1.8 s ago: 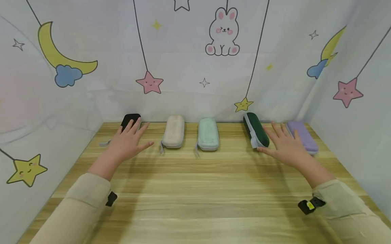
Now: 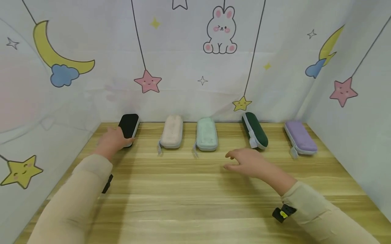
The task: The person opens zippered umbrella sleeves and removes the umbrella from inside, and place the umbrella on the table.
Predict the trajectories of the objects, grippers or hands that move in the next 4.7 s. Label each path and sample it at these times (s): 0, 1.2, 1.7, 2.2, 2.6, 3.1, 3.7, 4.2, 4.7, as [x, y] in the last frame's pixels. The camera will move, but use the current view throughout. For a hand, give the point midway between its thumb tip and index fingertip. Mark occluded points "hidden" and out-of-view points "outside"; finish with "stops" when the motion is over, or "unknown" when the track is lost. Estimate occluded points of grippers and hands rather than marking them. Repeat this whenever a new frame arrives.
black zippered umbrella case: [126, 129] [127, 139] [127, 146] [129, 152] [131, 157] [139, 162] [157, 166] [169, 167] [184, 167]
left hand: [124, 134] [117, 149] [116, 153] [118, 158] [121, 161] [129, 165] [147, 168] [159, 168] [173, 168]
right hand: [222, 161] [202, 168] [196, 164] [187, 162] [179, 161] [173, 162] [168, 161] [177, 162] [191, 163]

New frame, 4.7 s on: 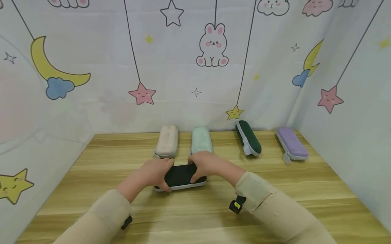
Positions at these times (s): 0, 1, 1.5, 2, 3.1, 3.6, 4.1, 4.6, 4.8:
black zippered umbrella case: [180, 177] [202, 177] [209, 178] [212, 177] [214, 177] [213, 177] [213, 178] [214, 178] [217, 179]
left hand: [169, 178] [189, 179] [196, 180] [200, 179] [200, 168] [189, 166] [186, 168] [186, 170] [186, 171]
right hand: [186, 172] [207, 174] [214, 174] [217, 173] [220, 172] [220, 173] [220, 174] [220, 174] [223, 174]

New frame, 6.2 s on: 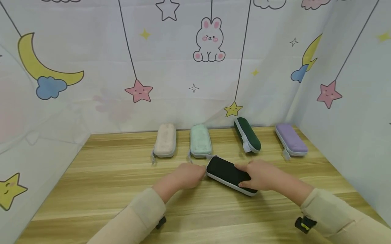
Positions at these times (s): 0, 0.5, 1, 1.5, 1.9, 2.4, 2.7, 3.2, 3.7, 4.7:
black zippered umbrella case: [232, 176] [230, 177] [226, 176] [222, 175] [221, 175] [220, 174] stops
left hand: [199, 175] [202, 173] [207, 175] [200, 172] [202, 174] [201, 181] [200, 189] [201, 197] [199, 187] [219, 155]
right hand: [233, 174] [230, 175] [225, 174] [220, 177] [221, 181] [218, 181] [216, 181] [212, 180] [207, 192] [208, 202]

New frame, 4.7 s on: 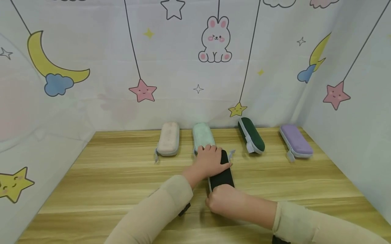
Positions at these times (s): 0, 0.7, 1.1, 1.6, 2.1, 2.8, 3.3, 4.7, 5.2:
left hand: [222, 155] [221, 157] [223, 157] [221, 159] [217, 158] [214, 157] [214, 158] [207, 156] [198, 162]
right hand: [211, 202] [212, 206] [218, 205] [231, 205] [235, 195] [229, 181] [227, 171] [207, 195] [208, 187]

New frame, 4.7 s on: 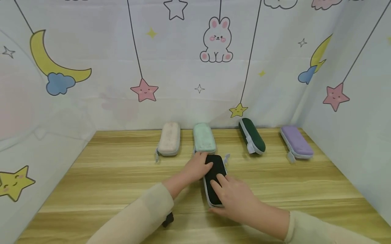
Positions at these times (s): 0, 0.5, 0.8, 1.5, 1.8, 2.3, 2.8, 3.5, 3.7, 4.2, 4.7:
black zippered umbrella case: [216, 180] [217, 179] [220, 178] [226, 177] [227, 177] [228, 176] [222, 176] [211, 181] [210, 181] [207, 181] [206, 181]
black folded umbrella: hidden hidden [214, 181] [215, 181] [215, 181] [215, 180] [214, 178] [218, 160] [226, 156] [237, 165] [235, 176]
left hand: [208, 156] [199, 162] [200, 166] [199, 175] [200, 188] [202, 186] [199, 182] [187, 176] [185, 178] [181, 177] [210, 189]
right hand: [208, 195] [209, 187] [215, 189] [213, 182] [209, 177] [209, 176] [209, 174] [213, 155] [221, 152] [231, 160] [229, 170]

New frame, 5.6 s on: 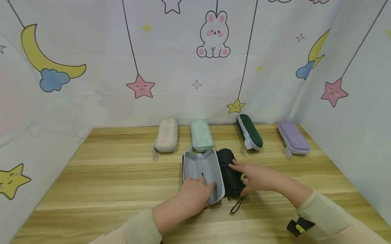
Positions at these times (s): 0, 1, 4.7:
black zippered umbrella case: [203, 177] [175, 177] hidden
black folded umbrella: [231, 173] [203, 176] hidden
left hand: [208, 193] [183, 195] unknown
right hand: [230, 178] [200, 182] unknown

